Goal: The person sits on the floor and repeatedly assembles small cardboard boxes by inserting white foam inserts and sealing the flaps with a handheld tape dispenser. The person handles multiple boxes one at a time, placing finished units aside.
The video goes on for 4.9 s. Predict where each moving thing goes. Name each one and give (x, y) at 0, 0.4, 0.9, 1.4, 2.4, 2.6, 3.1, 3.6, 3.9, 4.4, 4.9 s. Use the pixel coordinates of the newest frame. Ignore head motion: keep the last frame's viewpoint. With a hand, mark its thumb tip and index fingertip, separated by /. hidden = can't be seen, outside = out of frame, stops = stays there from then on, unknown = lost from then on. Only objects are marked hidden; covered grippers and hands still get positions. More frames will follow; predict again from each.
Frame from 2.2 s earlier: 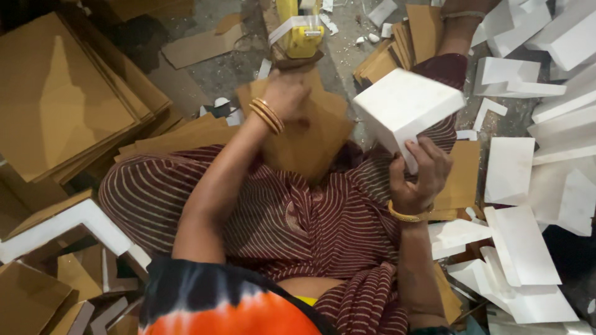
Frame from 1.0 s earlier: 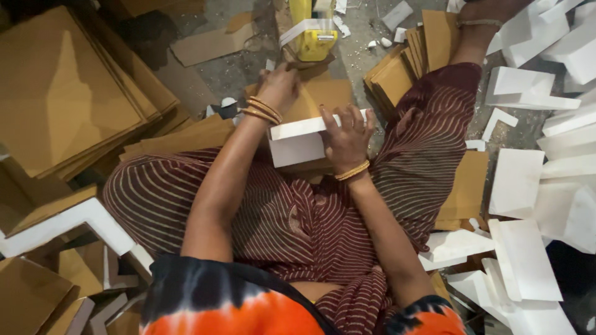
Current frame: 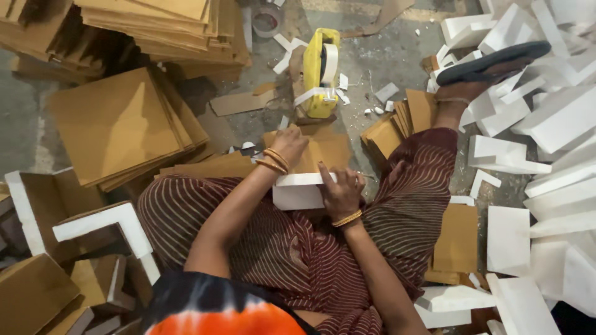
white L-shaped foam insert: (304, 189) (305, 192) (311, 184) (315, 150) (323, 150) (322, 152) (325, 151) (323, 153) (324, 152) (325, 137) (327, 140)
brown cardboard liner sheet: (456, 237) (456, 237) (456, 237) (456, 237) (456, 237) (456, 237) (477, 238) (388, 176) (308, 172) (311, 157) (317, 160)
left hand: (302, 148)/(305, 143) (311, 146)/(313, 135) (317, 174)/(321, 156) (302, 145)/(302, 119) (315, 149)/(318, 129) (315, 148)/(316, 131) (318, 148)/(319, 131) (312, 146)/(315, 133) (317, 151)/(314, 136) (309, 138)/(312, 132) (311, 144)/(313, 134)
right hand: (320, 183)/(321, 163) (320, 187)/(324, 169) (333, 168)/(336, 154) (327, 149)/(345, 127) (435, 173)/(442, 163) (478, 233)/(492, 231) (468, 256)/(498, 261) (415, 206)/(420, 194) (333, 171)/(334, 166) (329, 156)/(341, 130) (336, 158)/(353, 136)

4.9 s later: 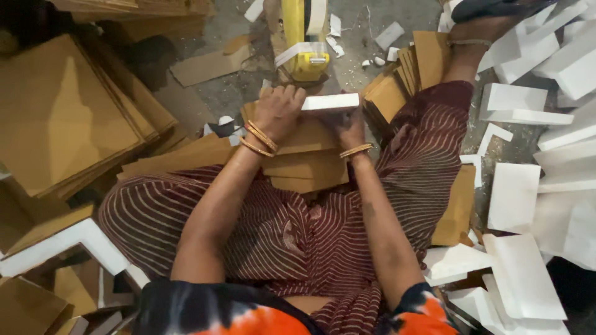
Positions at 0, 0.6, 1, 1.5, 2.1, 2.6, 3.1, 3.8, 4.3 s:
white L-shaped foam insert: (315, 102) (308, 99) (306, 95) (301, 98) (280, 97) (280, 90) (281, 92) (287, 91) (297, 97)
brown cardboard liner sheet: (305, 132) (303, 128) (305, 126) (298, 127) (286, 124) (283, 120) (282, 121) (288, 120) (294, 125)
left hand: (296, 110)/(297, 98) (278, 109)/(284, 73) (290, 116)/(255, 85) (267, 111)/(260, 87) (289, 100)/(291, 84) (290, 93)/(291, 80) (291, 94)/(293, 80) (290, 103)/(297, 82) (302, 100)/(314, 85)
right hand: (326, 120)/(345, 93) (325, 117)/(338, 99) (321, 120)/(335, 102) (321, 117)/(331, 105) (338, 94)/(334, 74) (331, 89)/(330, 91) (325, 110)/(326, 110) (324, 81)/(311, 74) (332, 97)/(322, 92)

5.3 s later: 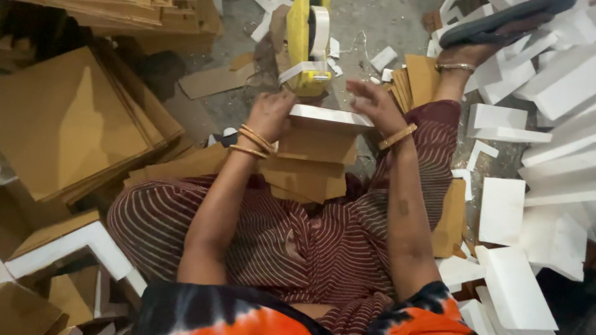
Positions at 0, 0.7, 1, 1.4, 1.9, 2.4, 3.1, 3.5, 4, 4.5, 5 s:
white L-shaped foam insert: (326, 117) (336, 109) (335, 109) (337, 110) (337, 125) (333, 132) (337, 131) (344, 99) (294, 110) stops
brown cardboard liner sheet: (319, 141) (334, 136) (332, 135) (327, 138) (327, 149) (332, 156) (330, 156) (338, 128) (302, 133) (295, 135) (295, 135)
left hand: (284, 118)/(292, 99) (300, 118)/(302, 103) (308, 118)/(307, 106) (297, 126)/(297, 95) (292, 125)/(298, 108) (297, 131)/(307, 114) (318, 139)/(317, 104) (319, 125)/(305, 79) (296, 113)/(304, 94) (292, 114)/(297, 94) (293, 113)/(299, 96)
right hand: (351, 104)/(349, 85) (311, 129)/(309, 126) (308, 130)/(306, 126) (331, 114)/(334, 116) (315, 108)/(312, 101) (341, 126)/(343, 119) (348, 150)/(350, 128) (365, 138)/(373, 129) (344, 138)/(343, 135) (323, 75)/(319, 77) (321, 126)/(319, 126)

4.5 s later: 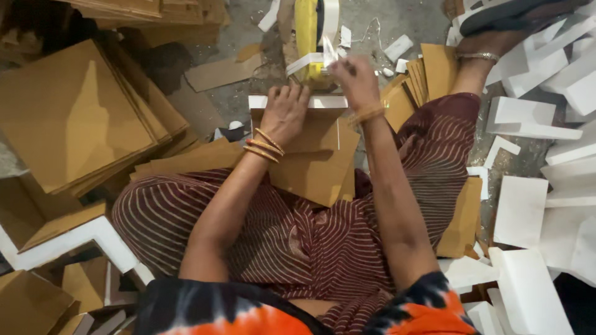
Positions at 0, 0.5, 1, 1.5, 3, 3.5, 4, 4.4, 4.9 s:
white L-shaped foam insert: (298, 102) (300, 102) (301, 100) (303, 106) (346, 111) (351, 106) (350, 106) (350, 114) (345, 129)
brown cardboard liner sheet: (303, 129) (302, 130) (306, 127) (306, 132) (335, 136) (346, 135) (340, 135) (338, 139) (342, 154)
left hand: (299, 107)/(305, 86) (301, 105)/(307, 88) (295, 112)/(309, 90) (299, 113)/(312, 92) (299, 111)/(308, 96) (313, 112)/(315, 92) (311, 118)/(311, 96) (306, 119)/(311, 96) (306, 130)/(311, 108)
right hand: (333, 65)/(329, 68) (330, 119)/(328, 118) (355, 98)/(354, 87) (334, 93)/(327, 90) (339, 68)/(337, 70) (322, 122)/(319, 120) (344, 111)/(345, 116) (328, 98)/(325, 92) (334, 113)/(333, 110)

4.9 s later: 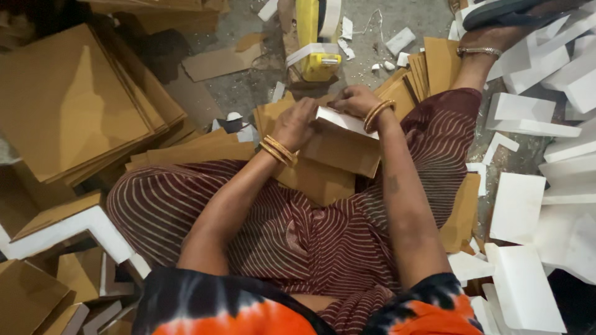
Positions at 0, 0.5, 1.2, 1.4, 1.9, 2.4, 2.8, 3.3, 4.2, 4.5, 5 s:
white L-shaped foam insert: (346, 123) (349, 124) (433, 67) (157, 220) hidden hidden hidden hidden hidden hidden hidden
brown cardboard liner sheet: (343, 149) (344, 151) (443, 90) (180, 196) hidden hidden hidden hidden hidden hidden hidden
white L-shaped foam insert: (517, 207) (517, 207) (517, 207) (517, 207) (517, 207) (520, 211) (515, 187) (487, 192) (306, 158) (309, 139) (309, 120)
brown cardboard backing sheet: hidden hidden (349, 155) (349, 155) (349, 155) (349, 155) (346, 154) (335, 140) (314, 118) (327, 110) (329, 97)
left hand: (307, 124)/(312, 101) (315, 126)/(314, 100) (318, 133)/(319, 112) (317, 132)/(319, 112) (317, 139)/(325, 113) (322, 152)/(341, 122) (334, 140)/(354, 115) (304, 128)/(315, 100) (299, 115)/(306, 104) (323, 127)/(311, 111) (313, 116)/(314, 94)
right hand: (335, 107)/(334, 104) (360, 108)/(366, 105) (420, 124)/(424, 116) (350, 139)/(354, 123) (483, 168)/(504, 156) (509, 225)/(551, 230) (519, 205)/(528, 207) (510, 203)/(526, 202) (334, 173)/(319, 162) (305, 173)/(314, 138) (322, 153)/(315, 125)

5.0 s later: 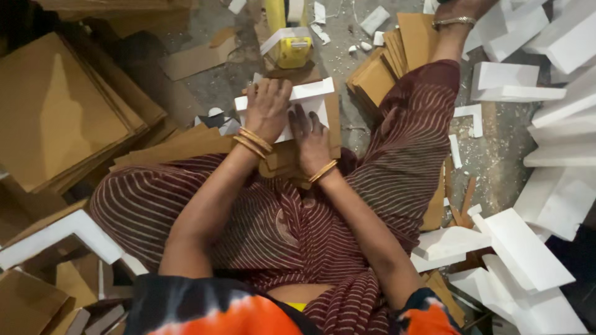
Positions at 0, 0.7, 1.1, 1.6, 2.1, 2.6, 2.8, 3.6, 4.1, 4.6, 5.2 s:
white L-shaped foam insert: (289, 109) (303, 106) (308, 109) (304, 107) (292, 114) (289, 102) (287, 103) (288, 100) (272, 96) (262, 96) (261, 91)
brown cardboard liner sheet: (435, 205) (435, 205) (455, 185) (456, 182) (374, 157) (276, 135) (273, 132) (284, 127) (272, 121) (267, 121) (264, 118)
left hand: (289, 103)/(287, 81) (296, 102)/(290, 82) (296, 102)/(291, 81) (299, 101)/(294, 81) (294, 107)/(289, 89) (288, 106)/(294, 90) (293, 111)/(294, 91) (278, 110)/(287, 87) (280, 106)/(277, 87) (278, 99)/(278, 91) (279, 96)/(280, 87)
right hand: (304, 141)/(294, 114) (454, 175)/(456, 173) (444, 193)/(455, 187) (456, 182)/(465, 179) (421, 165)/(417, 148) (302, 123)/(293, 111) (299, 119)/(291, 104) (300, 126)/(333, 90) (300, 118)/(317, 89) (331, 47)/(325, 43) (306, 116)/(304, 116)

